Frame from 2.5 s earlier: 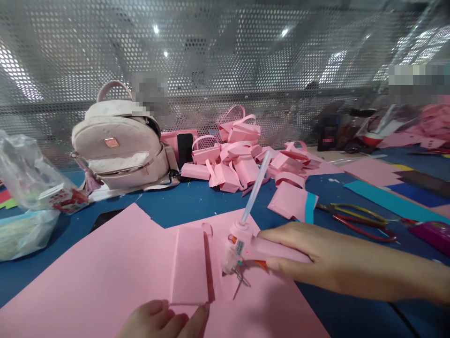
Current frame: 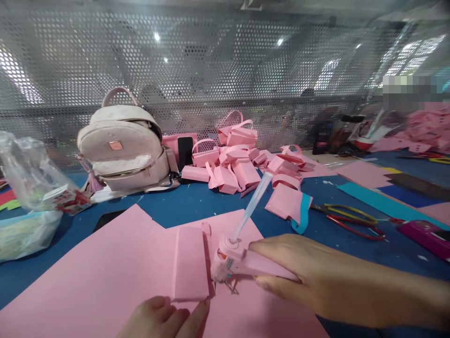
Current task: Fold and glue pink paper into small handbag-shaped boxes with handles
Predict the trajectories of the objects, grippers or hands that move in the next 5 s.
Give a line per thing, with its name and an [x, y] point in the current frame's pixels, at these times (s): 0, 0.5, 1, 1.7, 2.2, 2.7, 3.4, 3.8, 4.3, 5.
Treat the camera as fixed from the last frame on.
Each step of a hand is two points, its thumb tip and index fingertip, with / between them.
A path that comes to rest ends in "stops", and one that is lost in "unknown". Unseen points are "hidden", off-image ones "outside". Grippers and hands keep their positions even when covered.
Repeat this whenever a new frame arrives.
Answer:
pink paper handbag box: hidden hidden [194, 264] [194, 264] [197, 263] [193, 273] [193, 266] [181, 242] [177, 250] [170, 251]
pink hot glue gun: [240, 262] [243, 263] [241, 261] [246, 259] [270, 205] [294, 203] [279, 205] [288, 219] stops
right hand: [256, 280]/[246, 280] [261, 282]/[247, 290] [257, 281]/[246, 275] [261, 283]/[246, 272] [284, 224]/[268, 220] [302, 214]/[290, 210] [282, 219]/[273, 203] outside/[307, 280] [203, 265]/[203, 262] [211, 308]/[210, 292]

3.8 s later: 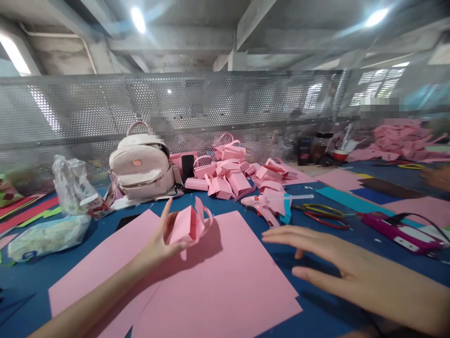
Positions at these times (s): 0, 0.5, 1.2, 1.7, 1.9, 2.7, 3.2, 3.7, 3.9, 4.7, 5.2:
pink paper handbag box: [188, 225] [186, 228] [181, 227] [190, 239] [193, 244] [191, 243] [183, 232] [187, 239] stops
left hand: [186, 236]/[169, 199] [169, 232]/[172, 208] [183, 238]/[161, 201] [194, 260]/[173, 214] [197, 269]/[179, 221] [199, 266]/[196, 228] [181, 243]/[185, 218] [163, 229]/[188, 227] [168, 231]/[189, 226] [182, 236]/[188, 226] [182, 237]/[188, 225]
right hand: [292, 269]/[269, 239] [202, 232]/[203, 232] [207, 250]/[208, 251] [212, 227]/[213, 228] [210, 239]/[216, 234] [208, 254]/[197, 242] [216, 234]/[208, 239] [212, 251]/[217, 247] [212, 244]/[213, 242] [201, 245]/[207, 246] [202, 246]/[207, 248]

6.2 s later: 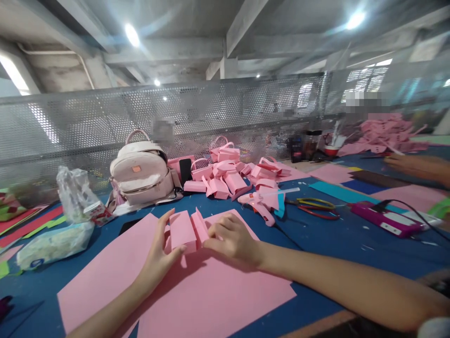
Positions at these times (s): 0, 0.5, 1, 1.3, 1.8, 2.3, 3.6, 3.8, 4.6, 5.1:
right hand: [207, 238]/[206, 244] [208, 241]/[208, 247] [204, 243]/[205, 241] [205, 242]/[204, 240] [204, 241]/[204, 239] [204, 243]/[204, 240] [202, 251]/[202, 246] [203, 254]/[200, 248] [202, 244]/[203, 237] [202, 250]/[201, 245]

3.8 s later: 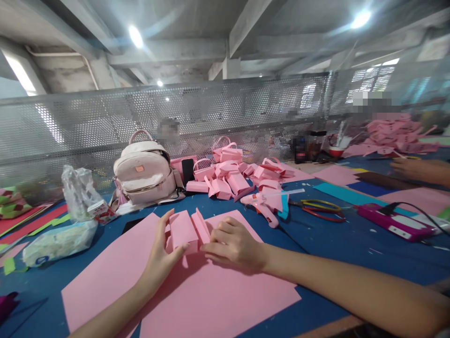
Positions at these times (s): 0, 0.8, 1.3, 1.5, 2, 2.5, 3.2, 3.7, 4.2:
pink paper handbag box: [187, 232] [187, 232] [187, 232] [188, 232] [187, 232] [188, 234] [188, 233] [188, 232] [199, 244]
left hand: [185, 237]/[174, 211] [185, 237]/[174, 211] [185, 238]/[174, 211] [185, 237]/[174, 211] [185, 237]/[174, 211] [187, 243]/[176, 213] [188, 243]/[177, 212] [186, 240]/[175, 211] [201, 277]/[185, 219]
right hand: [206, 255]/[203, 248] [205, 244]/[206, 237] [205, 250]/[204, 246] [205, 248]/[204, 244] [207, 246]/[206, 242] [205, 246]/[208, 246] [209, 241]/[210, 244] [218, 217]/[228, 228] [217, 212]/[213, 212]

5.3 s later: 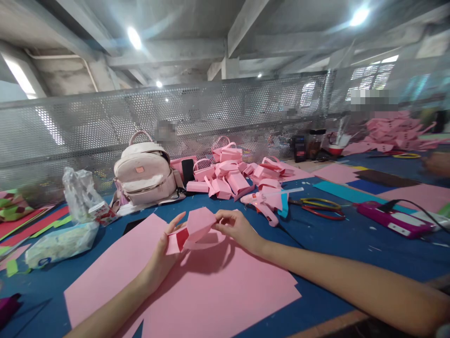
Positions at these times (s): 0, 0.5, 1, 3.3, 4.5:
right hand: [210, 224]/[213, 228] [211, 225]/[213, 229] [214, 215]/[212, 226] [211, 233]/[206, 223] [216, 233]/[203, 229]

